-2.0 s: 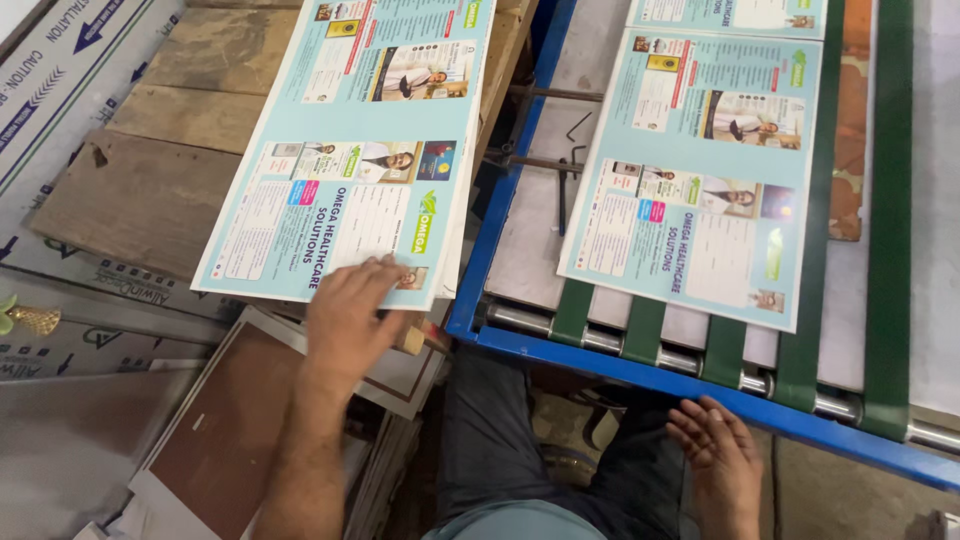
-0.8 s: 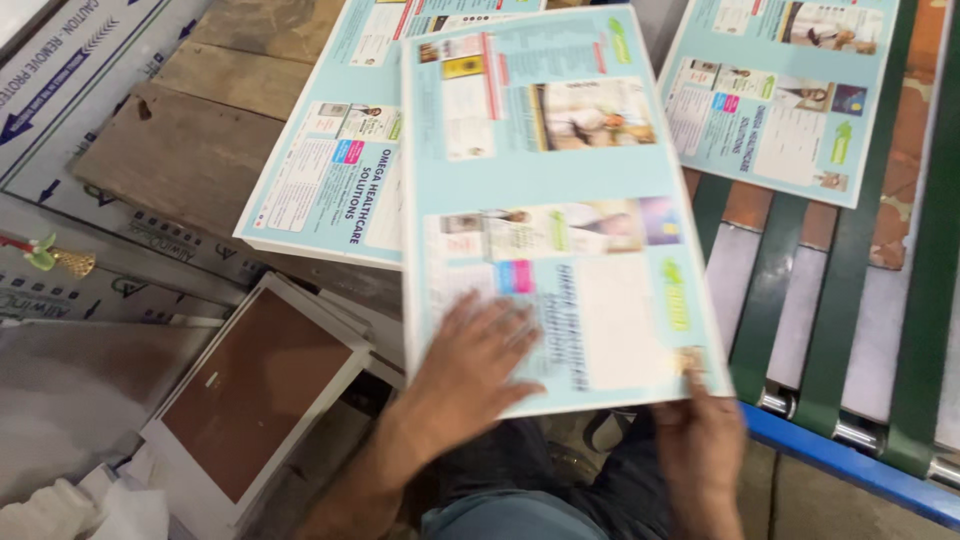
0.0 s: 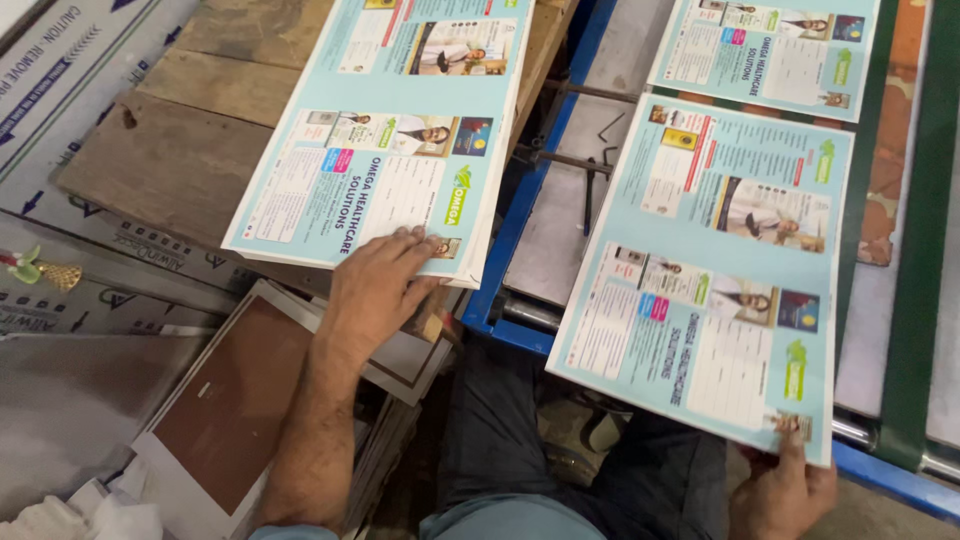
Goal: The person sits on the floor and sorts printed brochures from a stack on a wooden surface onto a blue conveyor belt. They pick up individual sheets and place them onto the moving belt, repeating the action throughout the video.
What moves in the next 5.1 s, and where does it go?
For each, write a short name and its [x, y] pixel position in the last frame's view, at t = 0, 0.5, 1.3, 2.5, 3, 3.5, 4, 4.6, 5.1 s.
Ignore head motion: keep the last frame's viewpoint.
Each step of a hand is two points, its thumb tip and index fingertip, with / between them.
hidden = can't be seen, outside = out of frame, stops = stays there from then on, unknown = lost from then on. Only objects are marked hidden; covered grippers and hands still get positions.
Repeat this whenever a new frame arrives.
light blue printed brochure sheet: [717, 255] [776, 12] [776, 12] [776, 12] [776, 12] [776, 12] hidden hidden hidden
light blue printed brochure sheet: [398, 98] [399, 102] [515, 189] [713, 263] [756, 42] stops
light blue printed brochure sheet: hidden hidden [337, 114] [390, 97] [393, 101] [391, 101] [545, 182] [724, 273] [719, 261]
light blue printed brochure sheet: hidden hidden hidden hidden hidden hidden [345, 109] [391, 89] [398, 93]
left hand: [434, 280]/[433, 242] [430, 289]/[431, 251] [571, 419]/[573, 365] [442, 278]/[432, 245] [432, 297]/[430, 258] [369, 245]/[374, 200] [547, 387]/[534, 314] [440, 265]/[433, 236] [443, 270]/[430, 239]
right hand: [795, 429]/[795, 411] [765, 383]/[755, 370] [643, 359]/[634, 352] [786, 431]/[787, 417] [779, 402]/[767, 393] [697, 415]/[686, 396] [671, 357]/[674, 343] [774, 438]/[797, 418] [773, 434]/[791, 419]

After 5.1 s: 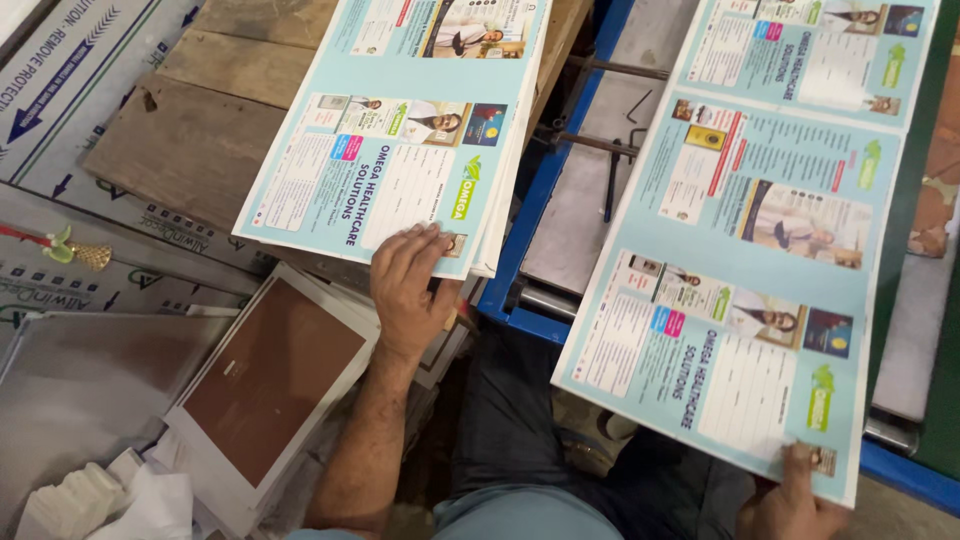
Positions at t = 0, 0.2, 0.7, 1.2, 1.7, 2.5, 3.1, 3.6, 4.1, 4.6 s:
light blue printed brochure sheet: [750, 270] [751, 248] [819, 26] [819, 26] [819, 26] [819, 26] [819, 26] [819, 26] hidden hidden
light blue printed brochure sheet: [413, 83] [409, 84] [402, 83] [486, 176] [720, 231] [738, 306] [768, 220] [763, 151] stops
light blue printed brochure sheet: hidden hidden hidden [312, 122] [312, 122] [416, 80] [411, 84] [390, 94] [525, 178] [758, 285]
left hand: [456, 265]/[444, 235] [456, 267]/[443, 236] [441, 272]/[439, 236] [589, 399]/[603, 351] [473, 285]/[454, 230] [451, 257]/[447, 232] [446, 275]/[442, 245] [410, 247]/[424, 220] [627, 469]/[633, 423] [542, 449]/[539, 418]
right hand: [797, 442]/[817, 427] [801, 412]/[819, 394] [767, 427]/[748, 411] [628, 379]/[599, 357] [829, 412]/[835, 401] [819, 494]/[826, 473] [814, 420]/[800, 407] [721, 430]/[708, 413] [662, 371]/[657, 347] [808, 463]/[829, 434]

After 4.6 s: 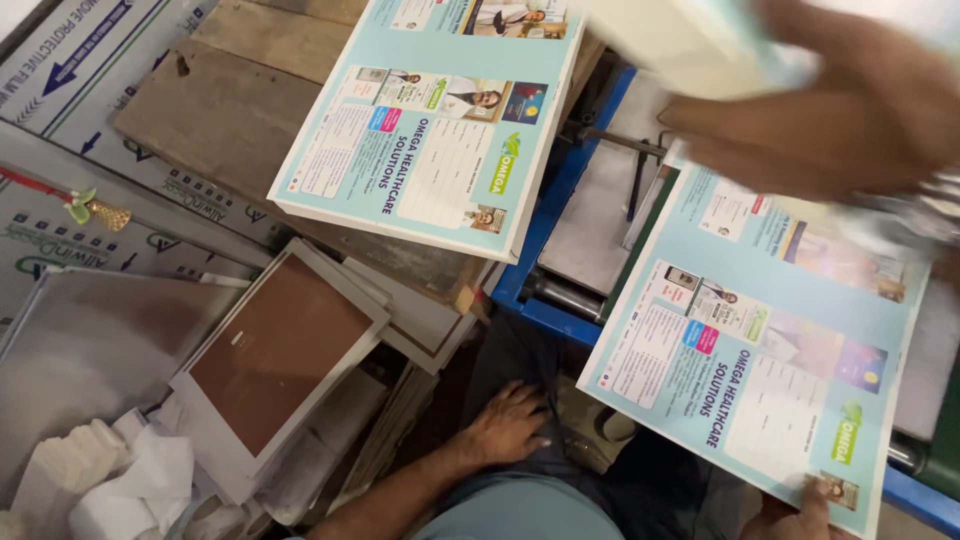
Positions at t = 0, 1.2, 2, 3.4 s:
light blue printed brochure sheet: [780, 293] [758, 240] [785, 141] [785, 141]
light blue printed brochure sheet: hidden [438, 55] [438, 55] [807, 194]
left hand: [546, 445]/[545, 413] [546, 446]/[545, 425] [455, 297]/[425, 233] [495, 304]/[495, 239]
right hand: [816, 476]/[840, 449] [485, 260]/[408, 249] [760, 415]/[741, 402] [824, 380]/[861, 371]

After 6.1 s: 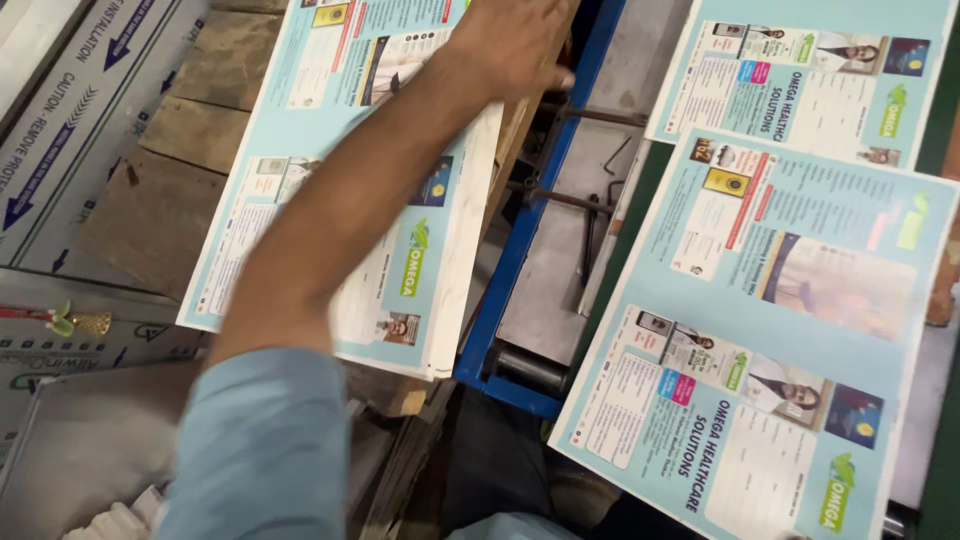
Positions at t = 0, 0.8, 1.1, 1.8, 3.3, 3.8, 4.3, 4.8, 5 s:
light blue printed brochure sheet: hidden [743, 356] [794, 158] [794, 158] [794, 158] [794, 158] [794, 158] hidden hidden
light blue printed brochure sheet: [353, 132] [349, 175] [355, 166] [416, 220] [739, 387] [776, 205] stops
light blue printed brochure sheet: hidden hidden hidden [249, 195] [335, 197] [326, 208] [321, 214] [548, 311] [747, 304]
left hand: [566, 91]/outside [363, 387]/[372, 340] [329, 365]/[346, 319] [460, 416]/[464, 359] [411, 376]/[398, 339] [393, 388]/[391, 337] [367, 367]/[372, 328] [511, 467]/[489, 383] [428, 388]/[407, 325]

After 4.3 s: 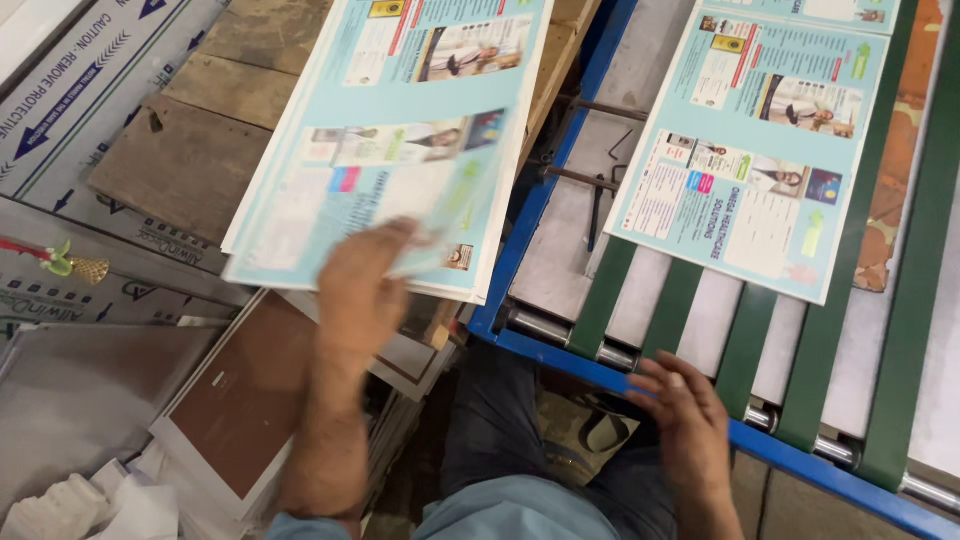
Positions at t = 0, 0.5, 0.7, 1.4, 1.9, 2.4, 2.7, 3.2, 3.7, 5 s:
light blue printed brochure sheet: [402, 108] [602, 174] [748, 220] [717, 291] [744, 208] [793, 34] stops
light blue printed brochure sheet: hidden [390, 94] [390, 94] [418, 91] [404, 99] [415, 101] [459, 118] [696, 189] [726, 280] [773, 43]
light blue printed brochure sheet: hidden hidden hidden hidden hidden hidden [299, 115] [299, 115] [407, 93] [413, 95]
left hand: [407, 274]/[419, 234] [533, 367]/[518, 292] [459, 301]/[447, 239] [443, 285]/[443, 245] [441, 291]/[438, 252] [407, 290]/[427, 251] [501, 331]/[523, 294] [459, 302]/[437, 236] [438, 285]/[439, 246] [427, 254]/[436, 231]
right hand: [673, 379]/[658, 359] [706, 361]/[719, 345] [788, 384]/[818, 374] [749, 466]/[773, 454] [774, 353]/[791, 342] [716, 369]/[700, 356] [607, 371]/[590, 342] [757, 374]/[778, 360] [767, 462]/[787, 445] [685, 390]/[669, 368]

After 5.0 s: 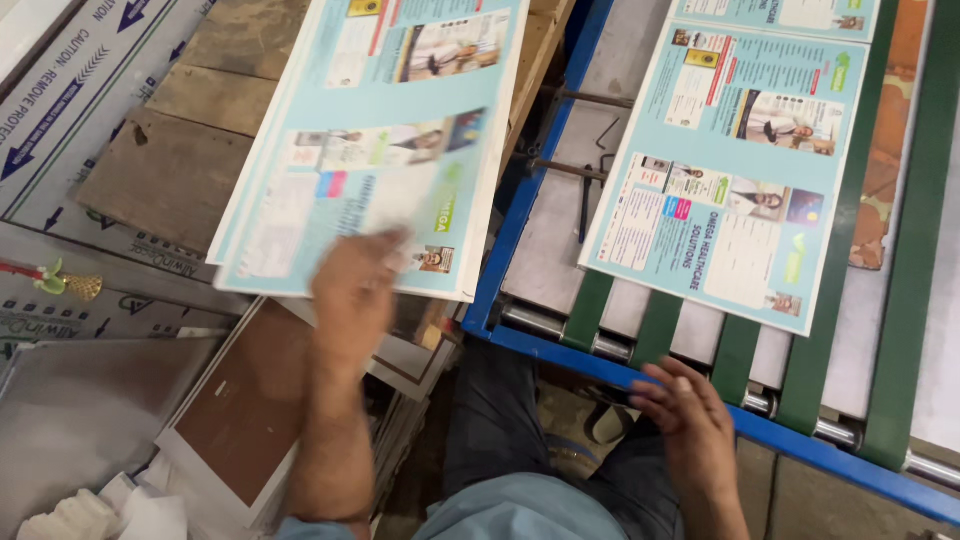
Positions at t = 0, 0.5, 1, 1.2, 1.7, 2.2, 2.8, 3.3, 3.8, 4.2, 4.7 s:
light blue printed brochure sheet: [387, 108] [587, 168] [711, 257] [697, 290] [704, 263] [756, 36] stops
light blue printed brochure sheet: hidden [366, 99] [378, 102] [383, 98] [378, 105] [372, 106] [437, 141] [640, 203] [712, 282] [703, 286] [717, 226]
left hand: [412, 265]/[420, 242] [502, 349]/[485, 284] [430, 291]/[433, 253] [436, 300]/[434, 257] [425, 281]/[422, 252] [431, 292]/[417, 251] [491, 346]/[516, 314] [471, 332]/[456, 273] [432, 300]/[428, 250] [425, 290]/[425, 254] [425, 295]/[421, 256]
right hand: [681, 385]/[664, 363] [698, 355]/[703, 344] [780, 425]/[803, 414] [754, 463]/[774, 451] [757, 427]/[767, 417] [746, 398]/[734, 386] [634, 390]/[614, 363] [751, 382]/[752, 370] [778, 449]/[791, 437] [760, 464]/[771, 451] [769, 395]/[767, 381]

